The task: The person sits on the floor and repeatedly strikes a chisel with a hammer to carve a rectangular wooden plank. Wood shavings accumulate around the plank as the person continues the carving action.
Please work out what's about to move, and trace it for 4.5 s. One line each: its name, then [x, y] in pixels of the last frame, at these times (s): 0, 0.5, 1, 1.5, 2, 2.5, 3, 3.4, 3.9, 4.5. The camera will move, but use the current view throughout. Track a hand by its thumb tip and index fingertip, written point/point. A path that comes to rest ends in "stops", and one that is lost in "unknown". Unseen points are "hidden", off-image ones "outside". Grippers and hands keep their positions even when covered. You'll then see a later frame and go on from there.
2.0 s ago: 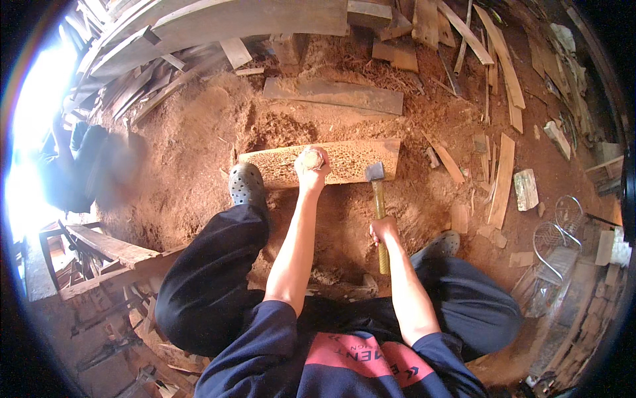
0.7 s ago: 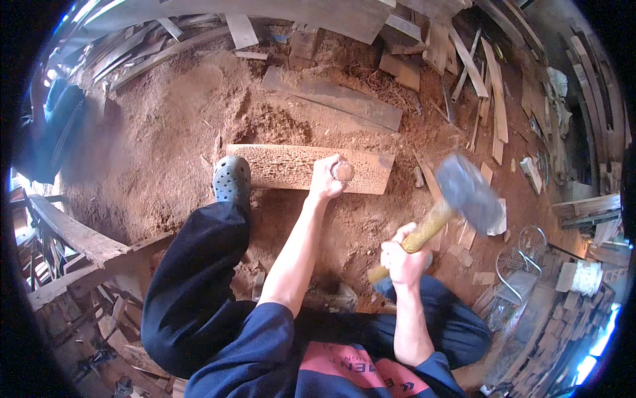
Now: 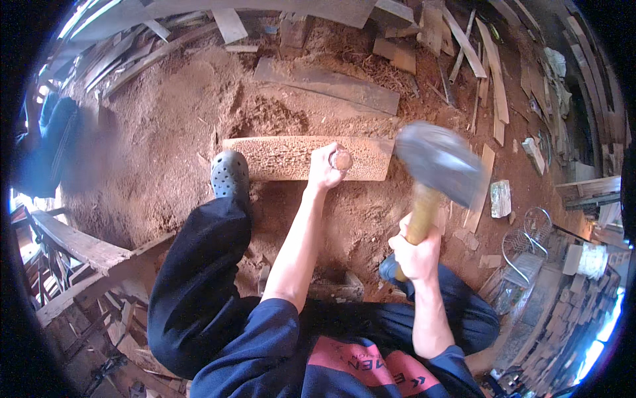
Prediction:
hammer with yellowish wooden handle: [427, 196] [388, 186] [372, 197] [372, 194] [369, 195] [367, 194] [369, 196] [366, 195] [364, 193] [414, 179]
chisel with round wooden handle: [340, 160] [341, 159] [301, 146] [353, 162] [314, 153] [306, 133] [308, 142] [305, 146] [322, 158] [319, 149]
left hand: [348, 161]/[346, 154] [347, 164]/[344, 156] [314, 148]/[315, 142] [356, 165]/[354, 157] [322, 155]/[322, 146] [322, 144]/[317, 136] [325, 152]/[320, 145] [321, 154]/[317, 143] [330, 162]/[328, 153] [327, 156]/[320, 150]
right hand: [390, 235]/[399, 232] [380, 223]/[385, 221] [379, 221]/[379, 226] [370, 221]/[372, 224] [368, 218]/[367, 224] [367, 219]/[366, 225] [368, 220]/[367, 224] [366, 218]/[366, 223] [363, 218]/[363, 222] [390, 232]/[399, 226]

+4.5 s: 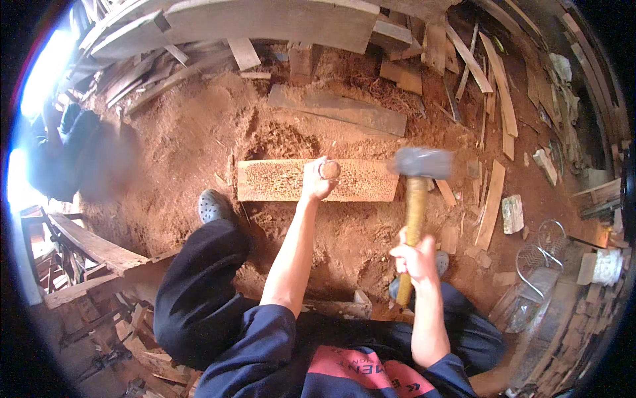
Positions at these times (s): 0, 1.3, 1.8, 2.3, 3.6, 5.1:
hammer with yellowish wooden handle: [417, 196] [430, 200] [396, 199] [383, 212] [374, 215] [377, 214]
chisel with round wooden handle: [329, 170] [338, 173] [338, 172] [333, 168] [340, 163] [321, 178]
left hand: [337, 177]/[330, 171] [348, 175]/[343, 170] [341, 177]/[336, 170] [338, 169]/[336, 168] [340, 167]/[339, 165] [330, 179]/[332, 172]
right hand: [394, 248]/[403, 242] [382, 237]/[390, 238] [385, 234]/[388, 235] [384, 236]/[386, 239] [372, 240]/[372, 245] [369, 236]/[369, 242]

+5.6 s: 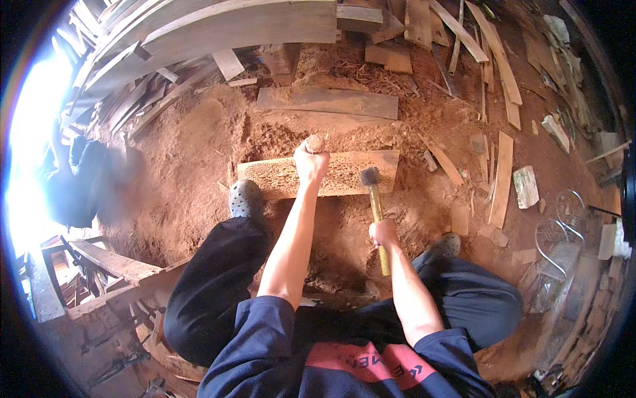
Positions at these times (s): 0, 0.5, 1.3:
chisel with round wooden handle: [315, 146] [334, 157] [313, 170]
left hand: [320, 151]/[322, 147] [338, 157]/[334, 152] [330, 177]/[325, 155]

